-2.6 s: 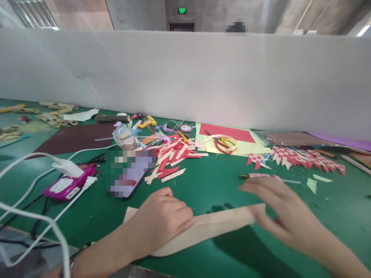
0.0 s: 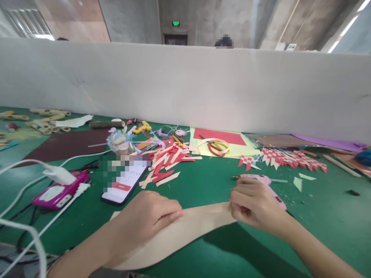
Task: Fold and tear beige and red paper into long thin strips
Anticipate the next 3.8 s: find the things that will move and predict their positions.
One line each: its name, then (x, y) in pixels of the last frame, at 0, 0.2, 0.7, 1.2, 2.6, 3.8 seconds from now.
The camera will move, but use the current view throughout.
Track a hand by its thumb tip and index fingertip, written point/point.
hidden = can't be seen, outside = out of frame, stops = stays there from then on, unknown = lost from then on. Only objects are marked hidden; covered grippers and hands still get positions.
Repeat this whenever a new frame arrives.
wide beige paper sheet: (180, 232) (168, 215) (191, 215) (191, 228) (199, 207) (199, 205)
left hand: (182, 210)/(169, 226) (162, 201)/(153, 215) (194, 221)/(190, 228) (177, 233)/(177, 244) (170, 268)/(176, 216) (148, 258)/(156, 217)
right hand: (239, 198)/(241, 212) (261, 189)/(263, 200) (221, 207)/(220, 195) (208, 221)/(208, 228) (200, 254)/(195, 208) (248, 238)/(241, 205)

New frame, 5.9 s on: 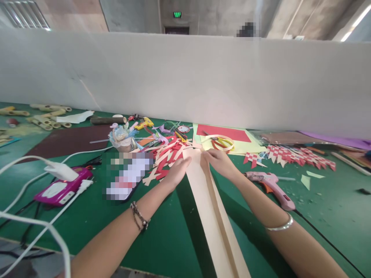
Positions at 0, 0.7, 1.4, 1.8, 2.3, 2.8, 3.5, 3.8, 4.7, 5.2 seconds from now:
wide beige paper sheet: (213, 212) (202, 210) (194, 211) (200, 212) (208, 214) (208, 210) (206, 211) (206, 211) (204, 208) (210, 215)
right hand: (203, 153)/(211, 161) (209, 146)/(212, 151) (205, 148)/(212, 159) (205, 148)/(212, 158) (202, 150)/(209, 160) (206, 149)/(211, 160) (203, 153)/(204, 161) (205, 150)/(206, 159) (206, 145)/(201, 161) (197, 159)/(205, 165)

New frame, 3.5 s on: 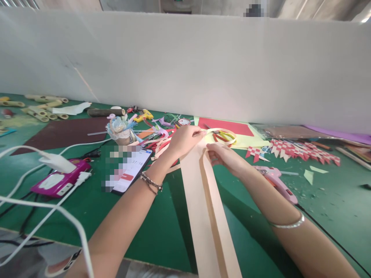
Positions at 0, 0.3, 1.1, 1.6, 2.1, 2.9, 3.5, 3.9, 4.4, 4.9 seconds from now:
wide beige paper sheet: (207, 205) (207, 205) (205, 202) (210, 209) (211, 193) (214, 191) (208, 202) (202, 194) (205, 196) (205, 192)
long thin beige paper strip: hidden hidden hidden hidden (216, 175) (217, 173) (218, 184) (214, 180) (210, 172) (208, 165)
left hand: (205, 133)/(193, 139) (204, 132)/(193, 139) (195, 125)/(184, 133) (199, 131)/(191, 139) (165, 131)/(159, 138) (174, 113)/(174, 125) (197, 133)/(189, 141) (188, 124)/(181, 133) (189, 124)/(180, 133) (191, 123)/(182, 133)
right hand: (205, 146)/(206, 154) (206, 143)/(207, 152) (208, 137)/(202, 154) (198, 152)/(206, 158) (209, 145)/(208, 153) (211, 144)/(213, 154) (205, 146)/(211, 157) (201, 150)/(209, 161) (201, 147)/(195, 156) (198, 152)/(208, 165)

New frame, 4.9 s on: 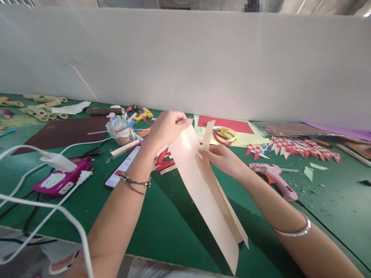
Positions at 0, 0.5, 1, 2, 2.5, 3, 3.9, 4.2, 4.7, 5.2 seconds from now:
wide beige paper sheet: (205, 189) (195, 176) (197, 170) (181, 153) (180, 154) (172, 143) (164, 142) (167, 142) (163, 138) (165, 138)
long thin beige paper strip: (209, 162) (208, 158) (212, 152) (208, 149) (212, 145) (214, 147) (216, 143) (213, 148) (218, 140) (218, 143)
left hand: (191, 121)/(182, 131) (179, 112)/(173, 122) (180, 112)/(171, 124) (160, 102)/(157, 112) (153, 96)/(151, 107) (138, 92)/(137, 103) (126, 93)/(125, 104) (129, 93)/(127, 104) (115, 91)/(114, 102) (117, 91)/(116, 101)
right hand: (198, 149)/(209, 163) (200, 147)/(205, 161) (198, 152)/(210, 166) (200, 147)/(200, 161) (201, 153)/(202, 162) (204, 145)/(198, 156) (209, 144)/(207, 155) (201, 153)/(200, 161) (210, 147)/(213, 157) (208, 146)/(219, 159)

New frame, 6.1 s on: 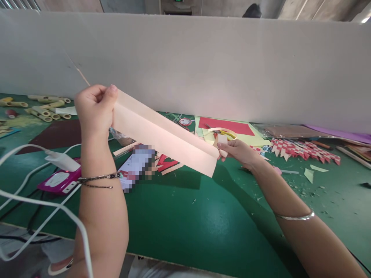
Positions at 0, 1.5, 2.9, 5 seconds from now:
wide beige paper sheet: (164, 135) (169, 106) (192, 129) (192, 129)
long thin beige paper strip: (222, 143) (234, 136) (228, 153) hidden
left hand: (115, 89)/(115, 101) (141, 104)/(144, 97) (214, 174)/(211, 182) (148, 164)/(149, 150)
right hand: (215, 144)/(221, 157) (230, 135)/(222, 141) (220, 173)/(224, 183) unknown

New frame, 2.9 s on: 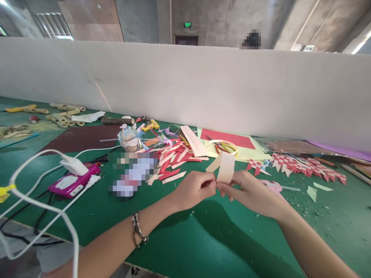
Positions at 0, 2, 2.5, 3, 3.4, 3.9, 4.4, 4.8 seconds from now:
long thin beige paper strip: (225, 166) hidden (206, 234) (222, 217) (207, 213) (200, 208) (208, 213) (217, 214)
left hand: (212, 186)/(209, 193) (151, 172)/(153, 158) (209, 239)/(214, 217) (190, 202)/(190, 206) (197, 211)/(200, 207) (173, 201)/(174, 198) (186, 214)/(193, 192) (195, 213)/(193, 215)

